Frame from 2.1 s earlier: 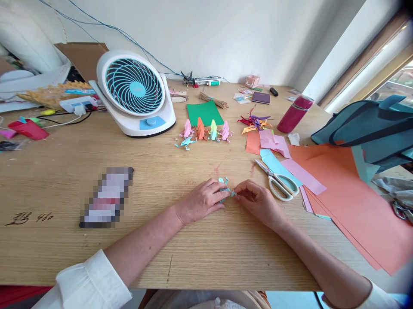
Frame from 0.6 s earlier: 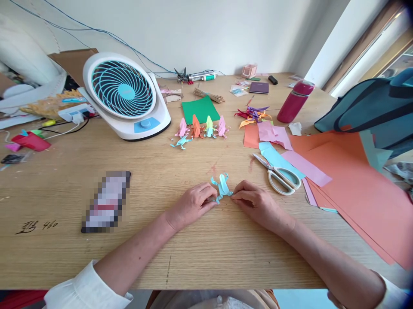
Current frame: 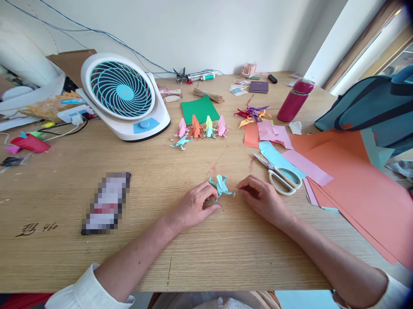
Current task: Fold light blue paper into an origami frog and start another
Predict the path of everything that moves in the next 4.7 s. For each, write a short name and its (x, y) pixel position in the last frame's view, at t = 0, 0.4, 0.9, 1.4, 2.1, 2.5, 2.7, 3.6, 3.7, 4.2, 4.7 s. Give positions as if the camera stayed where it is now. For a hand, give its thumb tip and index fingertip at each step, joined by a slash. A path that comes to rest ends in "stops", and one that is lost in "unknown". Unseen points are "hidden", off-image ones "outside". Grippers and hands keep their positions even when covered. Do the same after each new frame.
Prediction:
left hand: (217, 205)/(216, 202) (212, 197)/(215, 198) (220, 206)/(220, 201) (219, 195)/(216, 196) (212, 199)/(214, 199) (210, 201)/(221, 197) (210, 203)/(222, 197) (210, 207)/(220, 199) (208, 207)/(220, 200) (197, 197)/(208, 196) (203, 200)/(209, 199)
right hand: (243, 191)/(238, 191) (237, 196)/(233, 194) (235, 198)/(233, 199) (235, 198)/(230, 200) (234, 198)/(229, 200) (231, 199)/(220, 193) (231, 200)/(219, 193) (230, 210)/(226, 203) (235, 204)/(226, 195) (236, 198)/(230, 196) (230, 203)/(229, 201)

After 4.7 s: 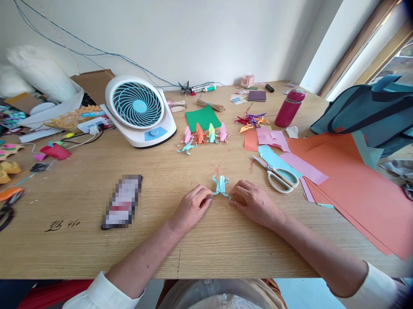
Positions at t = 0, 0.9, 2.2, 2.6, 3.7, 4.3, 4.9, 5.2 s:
light blue origami frog: (221, 185) (221, 184) (222, 187) (223, 188) (223, 172) (225, 170) (223, 165) (223, 163)
left hand: (208, 198)/(213, 197) (209, 196)/(213, 200) (208, 207)/(216, 203) (208, 208)/(217, 202) (214, 204)/(217, 187) (219, 204)/(218, 184) (221, 198)/(218, 178) (221, 196)/(218, 176)
right hand: (233, 201)/(232, 199) (235, 193)/(231, 197) (241, 205)/(232, 205) (242, 204)/(231, 200) (236, 196)/(231, 185) (236, 193)/(232, 183) (238, 185)/(232, 175) (236, 182)/(230, 173)

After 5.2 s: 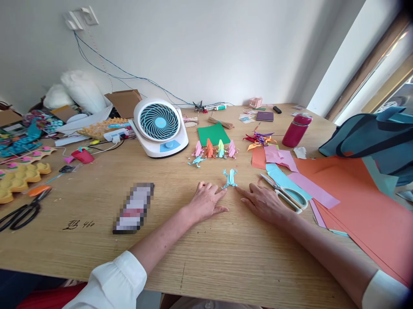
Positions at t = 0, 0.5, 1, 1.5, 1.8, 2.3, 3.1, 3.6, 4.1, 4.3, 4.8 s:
left hand: (228, 211)/(226, 190) (227, 204)/(226, 187) (223, 198)/(224, 185) (216, 191)/(216, 194) (217, 188)/(218, 183) (221, 182)/(225, 183) (222, 182)/(226, 183) (231, 201)/(236, 203) (214, 183)/(218, 183) (195, 160)/(197, 159) (193, 163)/(196, 162)
right hand: (243, 198)/(237, 188) (243, 195)/(238, 186) (245, 195)/(241, 190) (269, 192)/(265, 196) (296, 179)/(290, 181) (313, 174)/(306, 176) (317, 180)/(312, 183) (359, 185)/(363, 182) (347, 176)/(349, 171) (259, 171)/(258, 168) (228, 179)/(231, 174)

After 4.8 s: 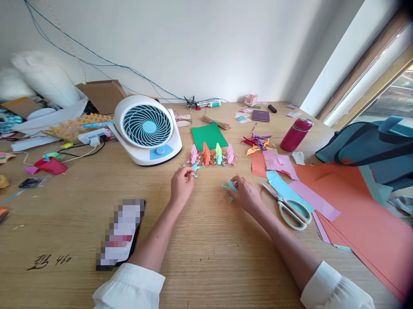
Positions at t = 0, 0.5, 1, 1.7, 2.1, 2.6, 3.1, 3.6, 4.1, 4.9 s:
light blue origami frog: (231, 186) (234, 191) (227, 199) (226, 200) (224, 202) (223, 203) (224, 201) (227, 199) (230, 195) (224, 192)
left hand: (191, 174)/(194, 173) (184, 175)/(188, 173) (187, 176)/(190, 174) (187, 175)/(189, 173) (187, 175)/(189, 173) (183, 175)/(186, 173) (184, 176)/(187, 174) (187, 176)/(190, 174) (232, 194)/(228, 195) (224, 187)/(220, 189)
right hand: (230, 190)/(232, 184) (233, 193)/(232, 189) (227, 204)/(223, 197) (225, 206)/(222, 198) (223, 208)/(222, 200) (225, 208)/(220, 200) (225, 206)/(223, 201) (226, 204)/(226, 198) (229, 201)/(230, 191) (235, 194)/(234, 197)

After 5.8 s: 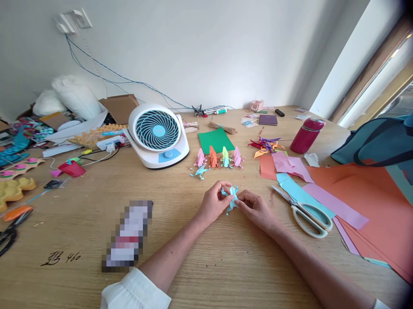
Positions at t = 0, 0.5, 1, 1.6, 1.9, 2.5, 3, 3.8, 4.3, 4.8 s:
light blue origami frog: (232, 197) (233, 195) (232, 194) (230, 193) (231, 192) (233, 187) (231, 190) stops
light blue origami frog: (200, 171) (200, 171) (200, 171) (200, 171) (200, 171) (200, 171) (201, 170) (211, 182) (210, 180) (206, 182)
left hand: (234, 196)/(232, 188) (232, 195)/(229, 187) (236, 200)/(232, 188) (235, 199)/(232, 187) (233, 199)/(229, 185) (223, 190)/(220, 180) (203, 172)/(198, 167) (211, 189)/(208, 183) (210, 185)/(207, 181) (203, 186)/(200, 182)
right hand: (236, 200)/(238, 208) (237, 198)/(239, 205) (236, 198)/(240, 206) (235, 197)/(239, 204) (236, 198)/(238, 204) (240, 190)/(239, 198) (243, 189)/(240, 189) (235, 197)/(235, 188) (238, 196)/(235, 190) (237, 196)/(234, 193)

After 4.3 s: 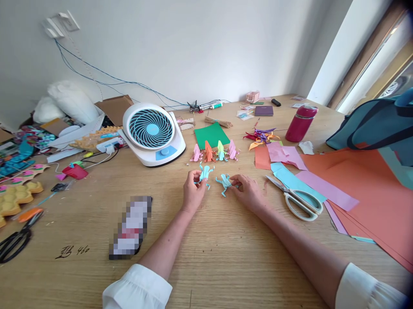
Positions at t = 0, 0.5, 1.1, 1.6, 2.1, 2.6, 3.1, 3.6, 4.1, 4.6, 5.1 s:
light blue origami frog: (226, 181) (225, 181) (227, 176) (228, 176) (228, 176) (228, 176) (228, 176) (228, 176) (228, 176) (226, 174) (220, 170)
light blue paper sheet: (401, 172) (401, 172) (401, 172) (401, 172) (404, 167) (409, 169) outside outside (286, 240) (257, 239) (242, 224)
left hand: (205, 179)/(202, 175) (199, 180)/(196, 177) (201, 179)/(199, 175) (206, 192)/(207, 188) (207, 194)/(209, 191) (206, 194)/(209, 194) (205, 193)/(206, 193) (206, 193)/(207, 192) (228, 199)/(233, 190) (225, 178)/(229, 169) (229, 190)/(232, 191)
right hand: (233, 187)/(230, 182) (232, 187)/(229, 185) (233, 184)/(231, 178) (327, 190)/(319, 183) (405, 179)/(409, 176) outside outside outside (291, 181)/(291, 181) (269, 194)/(265, 190) (261, 189)/(257, 183)

